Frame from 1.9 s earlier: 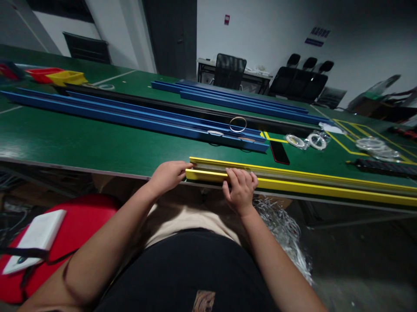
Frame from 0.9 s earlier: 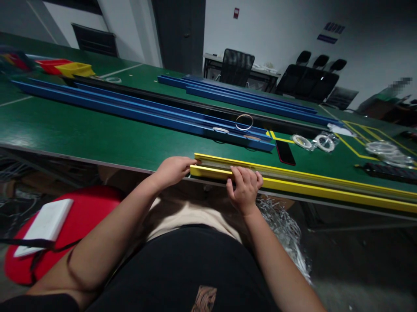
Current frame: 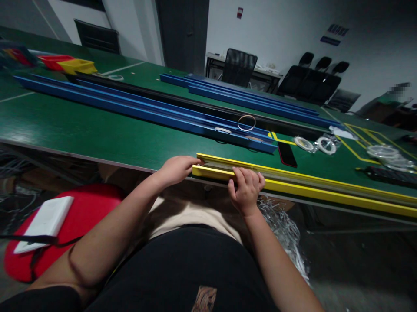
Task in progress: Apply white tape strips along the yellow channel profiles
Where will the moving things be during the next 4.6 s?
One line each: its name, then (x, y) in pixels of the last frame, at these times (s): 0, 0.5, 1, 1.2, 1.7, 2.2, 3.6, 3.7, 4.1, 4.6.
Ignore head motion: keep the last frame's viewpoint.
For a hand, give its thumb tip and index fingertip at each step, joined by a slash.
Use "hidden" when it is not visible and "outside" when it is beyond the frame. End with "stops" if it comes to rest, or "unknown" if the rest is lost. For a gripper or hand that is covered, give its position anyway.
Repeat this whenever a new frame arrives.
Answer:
long yellow channel profile: (315, 187) (317, 187) (333, 193) (345, 194) (346, 193) (344, 191) (332, 187) (337, 189) stops
white tape backing strip: hidden hidden hidden hidden hidden hidden (212, 164) (218, 164) (225, 160) (236, 166)
left hand: (191, 167)/(201, 164) (190, 168)/(202, 163) (192, 169)/(205, 166) (192, 169)/(205, 165) (196, 169)/(204, 169) (193, 169)/(202, 170) (204, 161)/(200, 163) (210, 161)/(205, 163) (225, 156)/(224, 150) (216, 163)/(214, 162)
right hand: (232, 180)/(234, 168) (232, 181)/(233, 168) (233, 181)/(233, 168) (233, 180)/(234, 168) (233, 180)/(234, 169) (232, 181)/(234, 169) (235, 176)/(230, 170) (230, 170)/(226, 166) (226, 163)/(224, 163) (252, 156)/(251, 160)

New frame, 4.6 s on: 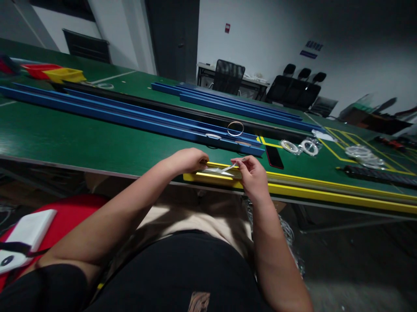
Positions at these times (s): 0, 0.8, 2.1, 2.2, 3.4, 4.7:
long yellow channel profile: (313, 188) (313, 188) (309, 188) (310, 187) (310, 190) (269, 181)
white tape backing strip: (225, 170) (215, 172) (226, 168) (226, 167) (238, 171) (259, 165)
left hand: (207, 168)/(204, 167) (192, 162)/(188, 161) (218, 174)/(217, 169) (217, 175)/(217, 170) (168, 164)/(167, 163) (184, 164)/(178, 163)
right hand: (239, 160)/(239, 163) (218, 171)/(218, 172) (234, 168)/(226, 164) (235, 168)/(228, 164) (251, 163)/(250, 162) (278, 151)/(280, 159)

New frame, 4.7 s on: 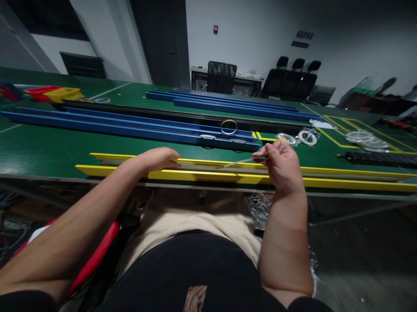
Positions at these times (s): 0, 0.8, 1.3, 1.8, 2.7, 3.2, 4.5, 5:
long yellow channel profile: (257, 173) (254, 173) (236, 172) (220, 171) (214, 172) stops
white tape backing strip: (251, 159) (248, 164) (253, 167) (249, 169) (282, 167) (294, 168) (236, 163) (240, 160)
left hand: (181, 166)/(175, 166) (221, 170)/(218, 167) (200, 168)/(194, 167) (192, 167)/(192, 163) (225, 170)/(221, 168) (225, 169)/(222, 168) (242, 158)/(239, 161) (236, 156)/(231, 157)
right hand: (267, 144)/(271, 151) (254, 154)/(255, 158) (250, 162)/(250, 161) (245, 171)/(246, 175) (289, 150)/(290, 154) (299, 150)/(298, 150) (237, 152)/(244, 151) (247, 153)/(251, 150)

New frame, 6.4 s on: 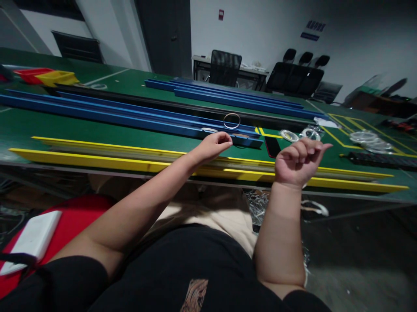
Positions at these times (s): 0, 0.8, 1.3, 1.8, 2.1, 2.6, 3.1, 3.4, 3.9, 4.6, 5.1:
long yellow channel profile: (216, 168) (207, 167) (204, 165) (204, 166) (203, 166) (201, 165) (163, 159) (160, 158) (157, 158) (145, 156) (134, 156)
white tape backing strip: hidden hidden hidden hidden hidden hidden (225, 163) (224, 160) (240, 165) (267, 161) (249, 169)
left hand: (233, 145)/(231, 145) (219, 148)/(220, 145) (219, 147)/(221, 140) (227, 162)/(220, 159) (233, 174)/(220, 160) (226, 175)/(213, 162) (174, 169)/(173, 149) (164, 168)/(165, 148) (224, 179)/(219, 158) (187, 174)/(186, 152) (184, 171)/(184, 150)
right hand: (338, 142)/(313, 149) (232, 165)/(223, 168) (231, 165)/(228, 167) (231, 167)/(229, 169) (230, 169)/(231, 169) (233, 165)/(233, 169) (234, 163)/(233, 163) (240, 149)/(242, 150) (243, 162)/(243, 162) (290, 156)/(300, 162) (260, 172)/(255, 165)

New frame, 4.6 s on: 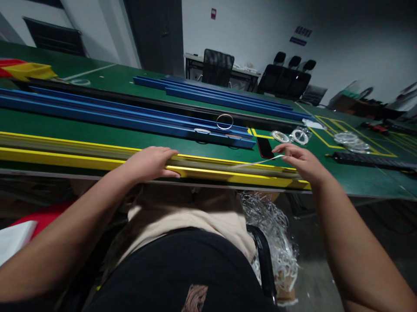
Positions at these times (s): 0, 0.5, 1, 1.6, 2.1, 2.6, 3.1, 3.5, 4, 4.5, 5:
long yellow channel profile: (134, 159) (119, 160) (133, 161) (117, 157) (109, 156) (115, 157) (109, 156) (109, 156) (99, 154) (104, 155) (114, 158)
white tape roll: (202, 131) (202, 131) (202, 131) (202, 131) (202, 131) (202, 131) (202, 131) (202, 131) (202, 131) (205, 128) (213, 150)
white tape backing strip: (259, 162) (242, 171) (244, 174) (248, 163) (245, 170) (279, 168) (267, 180) hidden hidden hidden hidden
left hand: (179, 176)/(178, 154) (176, 174)/(176, 152) (229, 181)/(220, 165) (183, 173)/(181, 154) (199, 177)/(200, 155) (215, 177)/(215, 158) (215, 177)/(215, 158) (215, 178)/(216, 159) (200, 173)/(196, 158) (215, 178)/(216, 159) (180, 170)/(172, 156)
right hand: (281, 158)/(290, 163) (252, 174)/(248, 167) (254, 180)/(256, 180) (255, 163)/(265, 167) (243, 178)/(245, 174) (283, 159)/(289, 166) (291, 169)/(292, 181) (257, 166)/(257, 170) (223, 143)/(224, 145) (212, 128)/(211, 128) (195, 156)/(199, 151)

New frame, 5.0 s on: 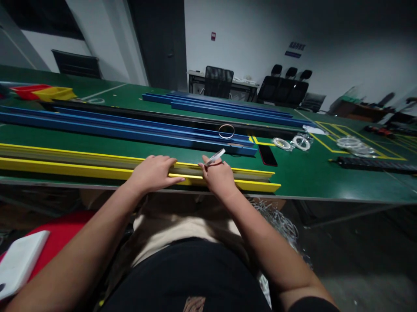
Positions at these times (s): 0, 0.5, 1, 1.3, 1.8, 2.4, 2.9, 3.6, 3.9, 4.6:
long yellow channel profile: (127, 167) (154, 168) (179, 171) (227, 175) (274, 181) (308, 183) stops
white tape roll: (216, 158) (279, 161) (242, 157) (292, 161) (245, 162) (252, 156) (228, 161) stops
left hand: (185, 178)/(177, 165) (203, 182)/(203, 161) (226, 183)/(218, 168) (185, 179)/(182, 162) (224, 184)/(224, 164) (217, 183)/(209, 168) (230, 161)/(232, 159) (225, 161)/(222, 165) (227, 159)/(217, 165) (224, 157)/(222, 159)
right hand: (199, 164)/(203, 159) (265, 166)/(261, 166) (232, 164)/(233, 166) (278, 165)/(276, 168) (248, 172)/(245, 172) (255, 166)/(250, 164) (233, 158)/(229, 159) (233, 163)/(232, 161) (231, 164)/(230, 164) (229, 165)/(231, 169)

